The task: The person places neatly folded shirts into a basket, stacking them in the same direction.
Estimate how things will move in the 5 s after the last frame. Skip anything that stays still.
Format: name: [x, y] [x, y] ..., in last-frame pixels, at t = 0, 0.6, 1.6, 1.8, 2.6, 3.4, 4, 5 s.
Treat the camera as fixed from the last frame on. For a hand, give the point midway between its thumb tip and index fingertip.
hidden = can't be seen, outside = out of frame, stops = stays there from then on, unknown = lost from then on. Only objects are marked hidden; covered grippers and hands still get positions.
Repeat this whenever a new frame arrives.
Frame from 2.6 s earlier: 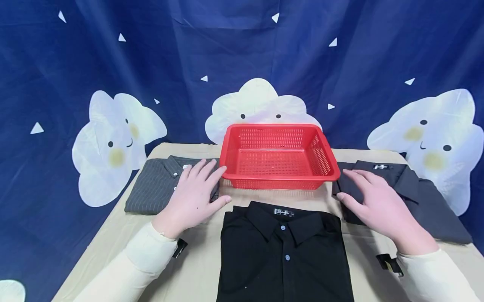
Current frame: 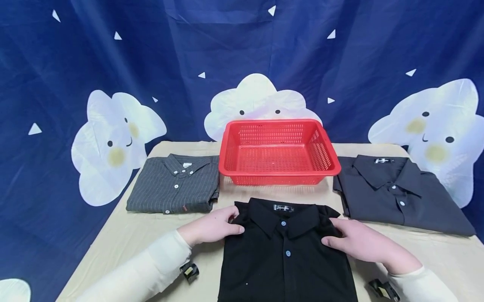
folded black shirt: [286, 252] [286, 252] [285, 251] [285, 251] [286, 238] [284, 217] [281, 194] [278, 151]
left hand: [238, 229] [240, 231] [244, 233] [241, 235] [234, 222] [231, 204] [229, 182] [233, 136]
right hand: [320, 237] [324, 239] [324, 223] [325, 222] [333, 210] [333, 188] [325, 164] [318, 126]

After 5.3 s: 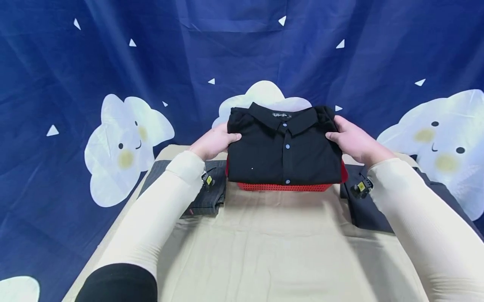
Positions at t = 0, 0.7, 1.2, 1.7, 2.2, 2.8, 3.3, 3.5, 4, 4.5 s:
folded black shirt: [285, 146] [285, 149] [285, 154] [283, 157] stops
left hand: [243, 131] [247, 138] [251, 146] [251, 153] [250, 143] [250, 142] [241, 136] [226, 138] [177, 152] [153, 158]
right hand: [324, 127] [321, 135] [320, 138] [315, 143] [313, 143] [311, 145] [306, 151] [299, 150] [246, 184] [220, 195]

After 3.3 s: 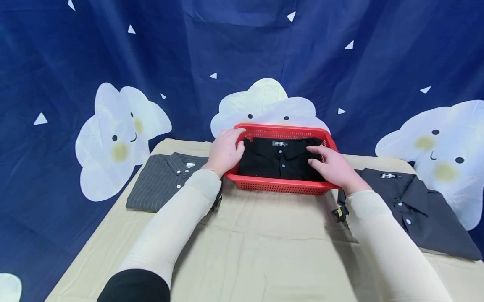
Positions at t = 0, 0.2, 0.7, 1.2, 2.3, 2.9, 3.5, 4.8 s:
left hand: [242, 135] [227, 136] [175, 148] [149, 154] [139, 175] [138, 177] [140, 172] [144, 170]
right hand: [308, 153] [302, 152] [247, 185] [219, 195] [220, 184] [218, 184] [212, 182] [202, 170]

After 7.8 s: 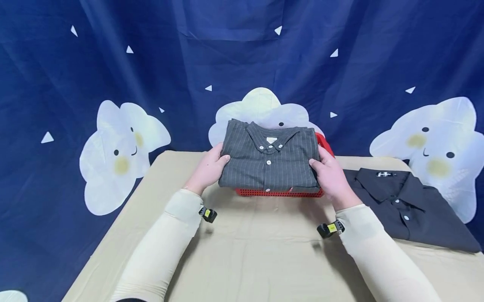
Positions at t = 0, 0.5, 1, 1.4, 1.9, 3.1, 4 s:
folded gray pinstriped shirt: [269, 158] [283, 153] [281, 157] [280, 160] [280, 161] [278, 161] [283, 160]
left hand: [227, 148] [244, 144] [248, 149] [250, 153] [247, 150] [251, 163] [289, 163]
right hand: [307, 150] [318, 142] [316, 146] [314, 150] [313, 148] [306, 160] [334, 143]

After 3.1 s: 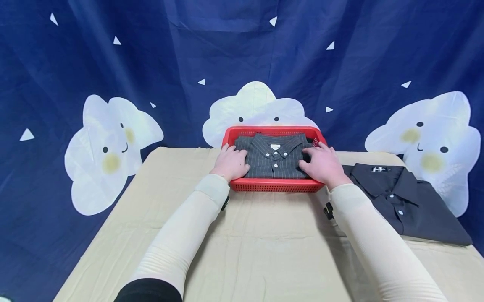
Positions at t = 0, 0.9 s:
left hand: [246, 159] [285, 159]
right hand: [302, 156] [330, 139]

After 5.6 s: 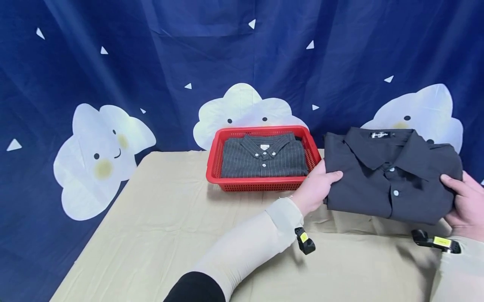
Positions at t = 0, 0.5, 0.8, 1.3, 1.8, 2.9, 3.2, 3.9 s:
folded plain charcoal shirt: [390, 177] [360, 172] [340, 170] [310, 165] [284, 154] [264, 150] [265, 152] [265, 154]
left hand: [343, 163] [314, 156] [296, 154] [267, 151] [242, 143] [229, 136] [230, 140] [230, 144]

